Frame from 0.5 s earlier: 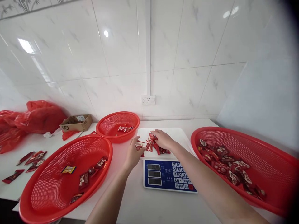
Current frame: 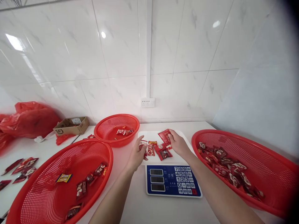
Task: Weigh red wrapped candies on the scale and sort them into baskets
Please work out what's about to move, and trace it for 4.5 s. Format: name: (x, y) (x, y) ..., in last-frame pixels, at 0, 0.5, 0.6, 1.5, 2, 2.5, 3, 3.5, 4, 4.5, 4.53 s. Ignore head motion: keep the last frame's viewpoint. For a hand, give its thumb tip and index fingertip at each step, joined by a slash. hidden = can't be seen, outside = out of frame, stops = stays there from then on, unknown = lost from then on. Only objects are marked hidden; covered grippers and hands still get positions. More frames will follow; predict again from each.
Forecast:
large square red packet: (165, 136) (178, 162) (180, 164) (188, 158) (185, 160) (185, 167) (185, 167) (186, 165) (186, 164) (187, 160) (187, 160)
red and white patterned candy: (150, 151) (150, 151) (150, 151) (151, 149) (156, 149) (169, 156) (168, 160) (173, 158) (171, 157) (149, 149) (149, 150)
red candy with white end: (143, 146) (165, 159) (168, 161) (179, 161) (176, 162) (177, 169) (176, 169) (176, 168) (178, 167) (178, 161) (178, 161)
left hand: (148, 144)/(143, 135) (169, 158)/(167, 155) (173, 162)/(170, 157) (152, 151)/(151, 142) (163, 155)/(157, 143) (175, 162)/(173, 150) (177, 158)/(176, 159) (174, 156)/(174, 157) (172, 159)/(171, 160) (149, 151)/(149, 146) (148, 151)/(148, 145)
right hand: (169, 134)/(165, 130) (178, 157)/(173, 155) (179, 161)/(174, 156) (187, 155)/(182, 152) (184, 156)/(180, 151) (183, 160)/(177, 156) (183, 162)/(179, 158) (184, 160)/(180, 156) (185, 159)/(180, 156) (186, 155)/(183, 152) (186, 155)/(183, 152)

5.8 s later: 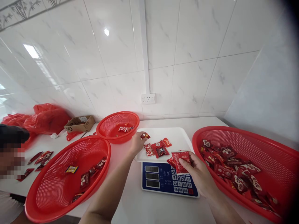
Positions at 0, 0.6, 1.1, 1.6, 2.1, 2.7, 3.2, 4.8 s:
large square red packet: (182, 161) (179, 161) (181, 162) (180, 161) (181, 158) (163, 142) (166, 141) (169, 140)
small red and yellow candy: (145, 136) (140, 141) (145, 141) (143, 143) (141, 144) (142, 141) (143, 138) (143, 138)
left hand: (146, 138)/(147, 134) (142, 142)/(145, 141) (150, 149)/(149, 145) (150, 143)/(146, 143) (149, 143)/(146, 142) (147, 151)/(151, 142) (146, 152)/(149, 146) unknown
right hand: (179, 157)/(177, 154) (177, 156)/(174, 153) (178, 157)/(175, 153) (179, 157)/(176, 153) (178, 154)/(175, 149) (161, 139)/(161, 137) (166, 139)/(165, 136) (169, 140)/(167, 131)

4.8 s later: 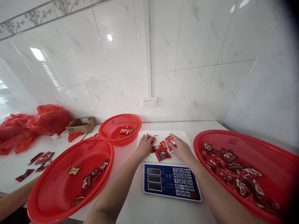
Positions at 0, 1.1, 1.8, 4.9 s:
red candy with round white logo: (154, 149) (154, 149) (149, 149) (147, 153)
right hand: (171, 143)/(168, 134) (175, 145)/(172, 136) (173, 142)/(172, 134) (216, 143)/(216, 145)

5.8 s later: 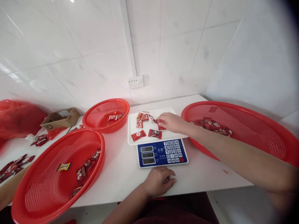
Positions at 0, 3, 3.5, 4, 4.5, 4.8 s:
dark red candy with white lettering: (156, 121) (148, 124) stops
right hand: (159, 123)/(157, 123) (197, 128)/(194, 127) (186, 115)/(182, 116) (151, 131)/(144, 127) (142, 136)/(140, 136) (147, 137)/(143, 136)

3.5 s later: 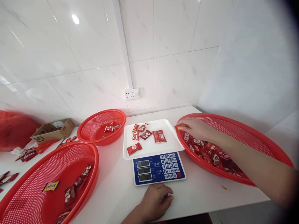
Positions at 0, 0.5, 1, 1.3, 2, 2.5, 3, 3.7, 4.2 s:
large square red packet: (159, 136) (159, 136) (159, 136) (159, 136) (152, 139) (150, 144) (145, 152) stops
red candy with round white logo: (134, 148) (134, 148) (135, 149) (139, 150) (152, 134) (150, 137) (143, 150) (130, 138) (133, 131)
red candy with yellow label: (182, 127) hidden hidden hidden (143, 148) stops
right hand: (180, 127)/(177, 128) (146, 144)/(140, 139) (138, 149)/(136, 149) (143, 150)/(139, 148) (157, 133)/(155, 134) (154, 136)/(152, 136) (147, 149)/(143, 148) (135, 136)/(132, 138) (136, 130)/(134, 132)

